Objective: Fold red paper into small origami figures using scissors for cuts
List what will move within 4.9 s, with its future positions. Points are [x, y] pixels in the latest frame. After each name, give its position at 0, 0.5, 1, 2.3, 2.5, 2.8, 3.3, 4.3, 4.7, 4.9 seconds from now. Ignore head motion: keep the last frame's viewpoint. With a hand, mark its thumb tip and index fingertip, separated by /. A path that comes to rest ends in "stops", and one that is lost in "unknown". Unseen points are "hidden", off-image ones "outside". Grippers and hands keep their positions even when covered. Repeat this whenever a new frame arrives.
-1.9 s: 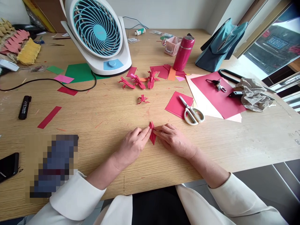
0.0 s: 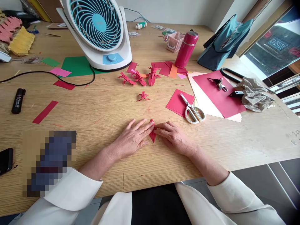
left hand: [147, 140]/[156, 127] [148, 141]/[156, 128] [153, 144]/[156, 128] [155, 150]/[157, 129] [155, 151]/[157, 130] [155, 151]/[157, 130] [154, 150]/[158, 130] [152, 146]/[156, 127] [153, 149]/[157, 128] [153, 149]/[157, 128]
right hand: [162, 136]/[152, 133] [162, 136]/[155, 137] [164, 137]/[157, 134] [164, 140]/[155, 135] [165, 141]/[156, 137] [166, 141]/[158, 136] [167, 141]/[159, 140] [162, 140]/[152, 134] [165, 140]/[157, 142] [167, 142]/[159, 145]

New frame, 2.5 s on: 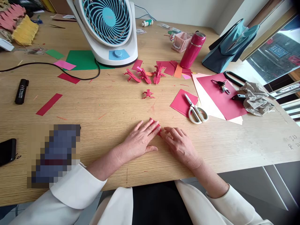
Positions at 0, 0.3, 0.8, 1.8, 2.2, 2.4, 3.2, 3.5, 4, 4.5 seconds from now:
left hand: [158, 148]/[160, 128] [157, 148]/[161, 128] [157, 148]/[161, 128] [155, 144]/[160, 125] [156, 146]/[161, 126] [156, 146]/[161, 126] [155, 144]/[161, 130] [154, 145]/[160, 129] [150, 124]/[151, 114] [155, 126]/[154, 124]
right hand: [168, 139]/[160, 135] [169, 139]/[161, 134] [171, 139]/[162, 138] [165, 138]/[156, 131] [169, 139]/[160, 139] [170, 140]/[163, 142] [169, 141]/[161, 141] [168, 141]/[165, 145] [170, 137]/[164, 138] [174, 127]/[171, 124]

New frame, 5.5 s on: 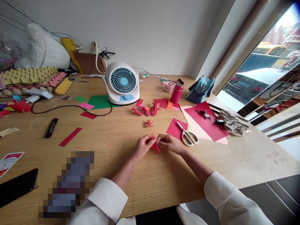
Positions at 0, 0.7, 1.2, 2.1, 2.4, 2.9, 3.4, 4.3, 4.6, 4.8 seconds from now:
right hand: [156, 144]/[159, 145] [157, 140]/[160, 145] [157, 141]/[160, 144] [159, 138]/[163, 144] [158, 138]/[163, 145] [158, 139]/[160, 145] [158, 140]/[157, 141] [156, 144]/[156, 140] [158, 146]/[156, 142] [159, 146]/[156, 143]

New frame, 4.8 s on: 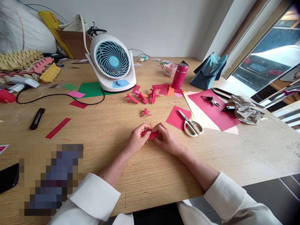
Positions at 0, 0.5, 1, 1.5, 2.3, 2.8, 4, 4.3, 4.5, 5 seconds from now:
partly folded red origami paper: [152, 134] [151, 137] [150, 139] [151, 141] [151, 142] [150, 140] [152, 142] stops
left hand: [151, 133]/[152, 131] [147, 135]/[151, 136] [149, 141]/[150, 141] [150, 144]/[150, 145] [150, 145]/[152, 145] [150, 144]/[152, 146] [149, 145]/[148, 148] [150, 147]/[148, 149] [150, 147]/[148, 148] [149, 144]/[149, 148]
right hand: [156, 138]/[153, 134] [152, 139]/[152, 138] [152, 141]/[153, 143] [153, 143]/[155, 146] [153, 143]/[155, 146] [153, 143]/[154, 145] [160, 143]/[159, 144] [155, 144]/[157, 147] [156, 144]/[157, 146] [160, 143]/[161, 146]

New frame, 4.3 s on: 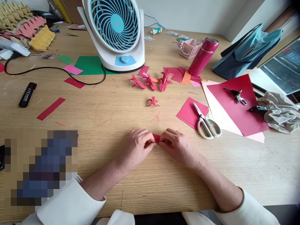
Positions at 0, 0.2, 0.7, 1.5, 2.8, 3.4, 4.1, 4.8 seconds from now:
left hand: [154, 143]/[152, 146] [154, 143]/[152, 145] [153, 140]/[153, 144] [153, 140]/[152, 144] [154, 139]/[152, 142] [154, 140]/[152, 142] [148, 140]/[147, 144] [143, 147]/[151, 143]
right hand: [161, 142]/[162, 145] [161, 141]/[163, 144] [166, 140]/[167, 144] [167, 139]/[167, 143] [172, 135]/[175, 138] [162, 140]/[158, 143] [159, 140]/[159, 143] [158, 139]/[158, 142]

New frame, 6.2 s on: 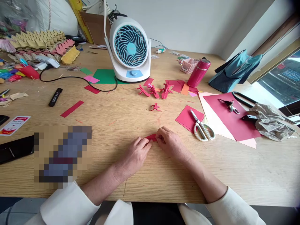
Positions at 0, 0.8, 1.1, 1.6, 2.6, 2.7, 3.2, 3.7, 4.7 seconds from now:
partly folded red origami paper: [151, 137] [155, 138] [160, 129] [158, 126] [158, 131] [158, 131] [159, 132] [158, 134] [159, 136]
left hand: [146, 149]/[154, 143] [154, 139]/[154, 138] [160, 132]/[162, 129] [161, 127]/[157, 123] [162, 133]/[158, 136] [163, 133]/[158, 136] [160, 135]/[157, 138] [160, 136]/[154, 139] [162, 138]/[155, 141]
right hand: [160, 138]/[159, 141] [163, 135]/[161, 135] [173, 123]/[170, 123] [168, 125]/[164, 130] [161, 132]/[162, 133] [162, 131]/[163, 132] [160, 132]/[163, 135] [162, 130]/[163, 136] [164, 127]/[167, 136]

